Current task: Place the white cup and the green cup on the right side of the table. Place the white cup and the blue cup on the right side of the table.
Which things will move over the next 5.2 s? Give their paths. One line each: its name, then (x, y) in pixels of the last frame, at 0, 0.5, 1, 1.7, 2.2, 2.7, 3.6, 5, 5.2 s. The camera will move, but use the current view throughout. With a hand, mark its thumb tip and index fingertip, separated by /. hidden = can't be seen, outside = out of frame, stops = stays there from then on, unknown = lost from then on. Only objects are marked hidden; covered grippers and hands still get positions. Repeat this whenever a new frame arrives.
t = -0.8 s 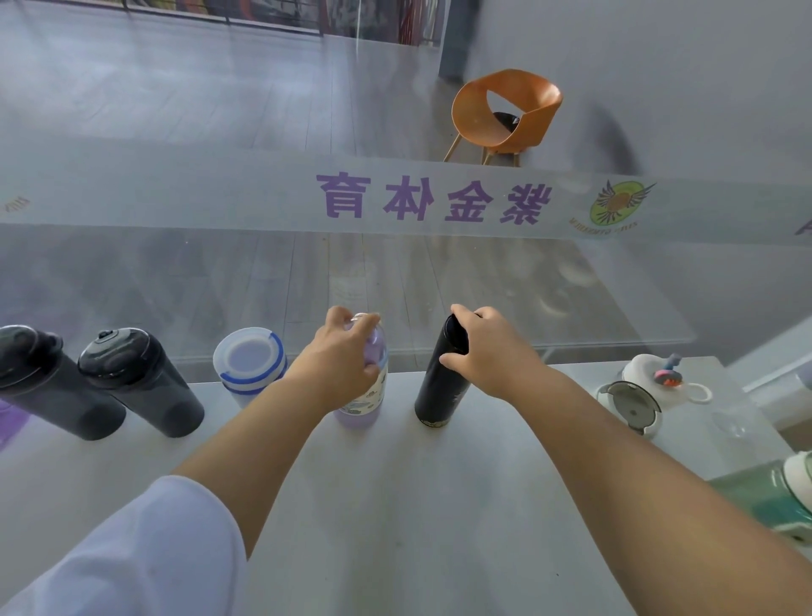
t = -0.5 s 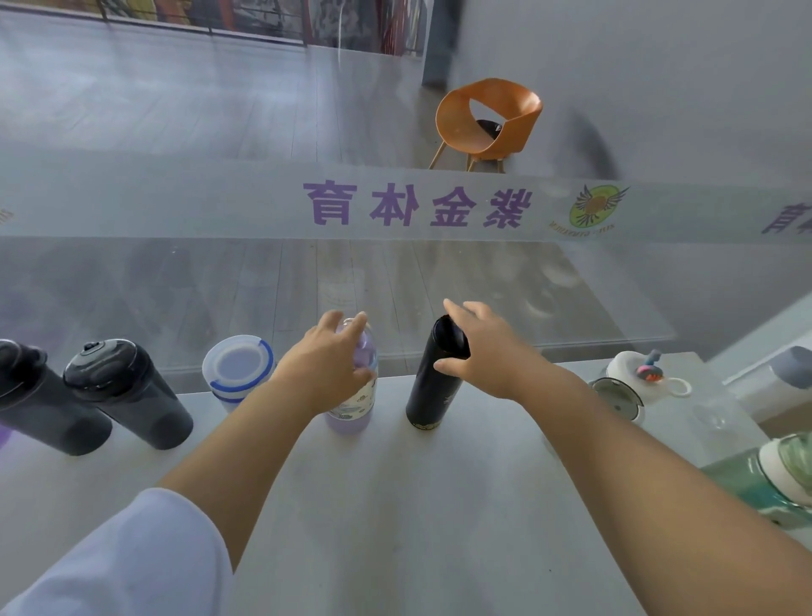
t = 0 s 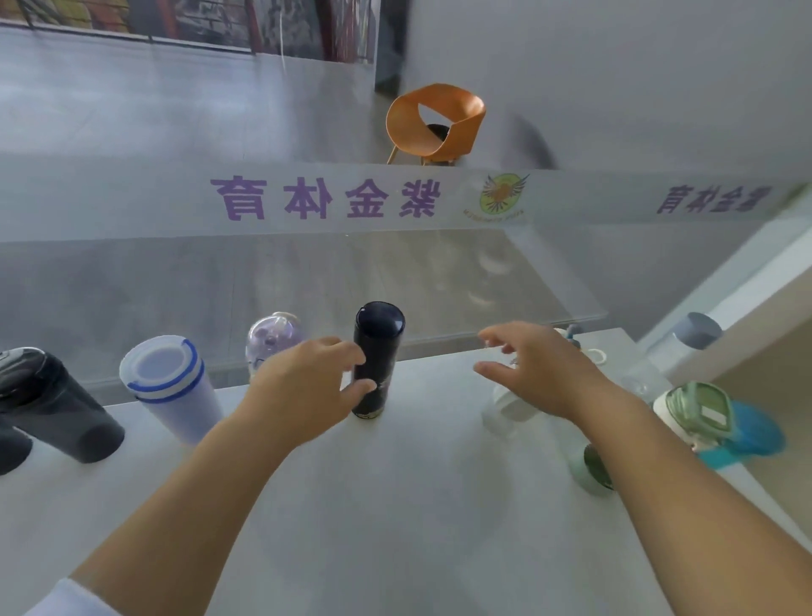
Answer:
clear cup with white sleeve and gray lid: (510, 404) (510, 404) (526, 390) (467, 379) (447, 366) stops
green water bottle: (660, 432) (660, 432) (672, 438) (611, 402) (538, 347) (528, 344) (524, 344) (523, 329) (523, 329)
left hand: (375, 375)/(364, 359) (542, 405)/(530, 365) (557, 400)/(541, 351) (495, 381)/(477, 340) (468, 364)/(451, 319) (466, 366)/(449, 320) (470, 368)/(449, 327) (648, 405)/(629, 379) (641, 397)/(622, 364)
right hand: (477, 361)/(478, 331) (653, 390)/(641, 349) (681, 426)/(655, 375) (623, 381)/(597, 350) (546, 324)/(527, 301) (535, 320)/(514, 296) (531, 316)/(508, 288) (759, 443)/(739, 394) (753, 445)/(722, 391)

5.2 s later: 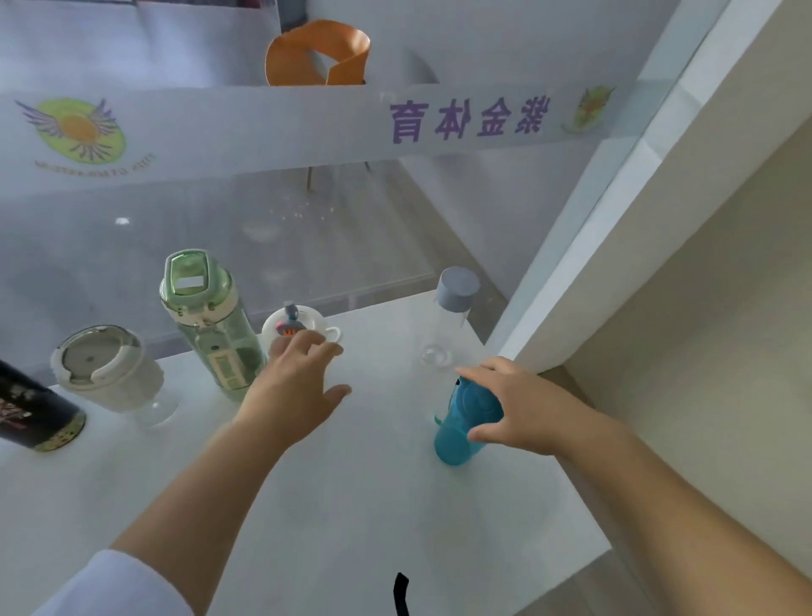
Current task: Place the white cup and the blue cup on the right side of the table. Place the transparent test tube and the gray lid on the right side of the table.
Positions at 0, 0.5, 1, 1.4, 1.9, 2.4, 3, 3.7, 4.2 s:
white straw cup with handle: (294, 334) (304, 339) (306, 340) (314, 329) (322, 329) (329, 323) (345, 334) stops
blue plastic bottle: (466, 419) (414, 363) (383, 332) (384, 319) (382, 313) (390, 308) stops
transparent bottle with gray lid: (449, 316) (449, 316) (449, 316) (449, 316) (449, 316) (449, 316) (449, 312) (453, 296) (454, 297)
left hand: (349, 385)/(338, 345) (328, 372)/(315, 324) (308, 352)/(311, 319) (307, 337)/(316, 304) (313, 359)/(323, 329) (336, 325)/(324, 297) (368, 299)/(351, 284) (380, 299)/(362, 280) (378, 299)/(361, 280)
right hand: (467, 431)/(453, 365) (419, 365)/(398, 326) (379, 323)/(364, 291) (376, 304)/(369, 283) (375, 299)/(362, 271) (386, 257)/(383, 229) (442, 298)/(435, 267) (450, 274)/(440, 249) (451, 280)/(439, 251)

